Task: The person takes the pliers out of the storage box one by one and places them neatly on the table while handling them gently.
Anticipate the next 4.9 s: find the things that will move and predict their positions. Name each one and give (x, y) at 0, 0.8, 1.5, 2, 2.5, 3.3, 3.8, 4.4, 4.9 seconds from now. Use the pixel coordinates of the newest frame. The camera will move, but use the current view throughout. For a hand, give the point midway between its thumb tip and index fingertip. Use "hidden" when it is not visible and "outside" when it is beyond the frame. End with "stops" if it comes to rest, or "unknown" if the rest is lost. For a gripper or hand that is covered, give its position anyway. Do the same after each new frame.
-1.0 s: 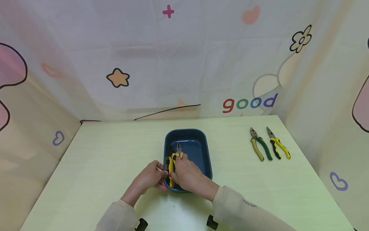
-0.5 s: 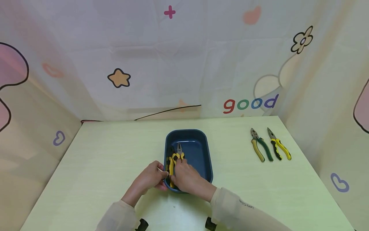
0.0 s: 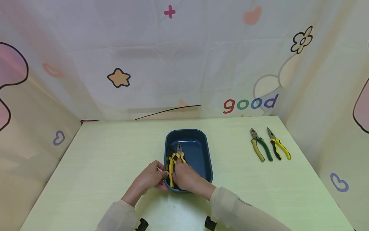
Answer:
large yellow and black pliers: (172, 162) (173, 162) (174, 161) (175, 160) (173, 157) (170, 159) (172, 158) (181, 145) (195, 135)
right hand: (178, 166) (181, 162) (180, 161) (181, 157) (182, 155) (178, 158) (181, 154) (189, 142) (204, 133)

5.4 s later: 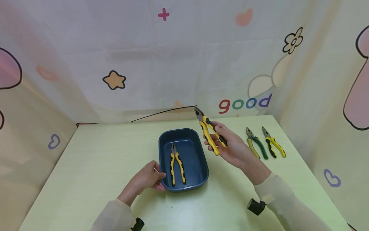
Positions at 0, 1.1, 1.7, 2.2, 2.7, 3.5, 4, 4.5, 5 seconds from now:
large yellow and black pliers: (205, 125) (227, 117) (238, 111) (243, 109) (246, 107) (248, 107) (247, 111) (244, 116) (241, 121)
right hand: (212, 124) (232, 115) (241, 110) (245, 108) (247, 106) (248, 110) (247, 113) (243, 118) (240, 122)

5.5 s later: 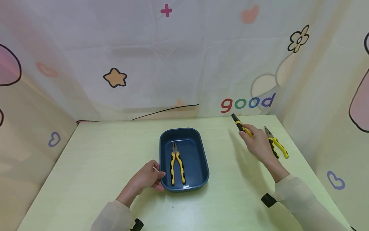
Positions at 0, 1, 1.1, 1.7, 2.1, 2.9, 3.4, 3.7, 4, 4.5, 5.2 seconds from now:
large yellow and black pliers: (240, 126) (237, 133) (237, 134) (236, 136) (235, 136) stops
right hand: (239, 127) (235, 134) (235, 134) (234, 136) (233, 137) (233, 137) (233, 137) (233, 137) stops

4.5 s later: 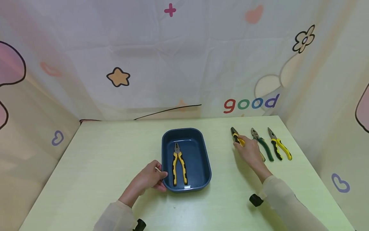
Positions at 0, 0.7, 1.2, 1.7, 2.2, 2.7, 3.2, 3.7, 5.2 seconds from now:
right hand: (235, 138) (233, 139) (233, 141) (233, 141) (233, 142) (233, 142) (232, 143) (232, 142) (227, 142)

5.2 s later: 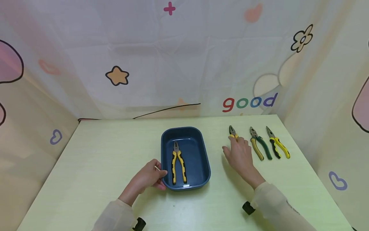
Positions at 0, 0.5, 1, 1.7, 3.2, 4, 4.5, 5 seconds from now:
right hand: (226, 140) (220, 138) (211, 140) (192, 153) (179, 165) (184, 161) (186, 160) (186, 159)

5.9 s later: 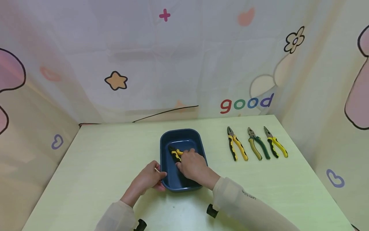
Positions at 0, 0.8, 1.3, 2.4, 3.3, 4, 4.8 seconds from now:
yellow pliers with black grip patches: (177, 154) (181, 155) (184, 151) (204, 130) (219, 116) (222, 113) (225, 121)
right hand: (183, 158) (188, 160) (191, 156) (211, 138) (223, 124) (225, 123) (226, 129)

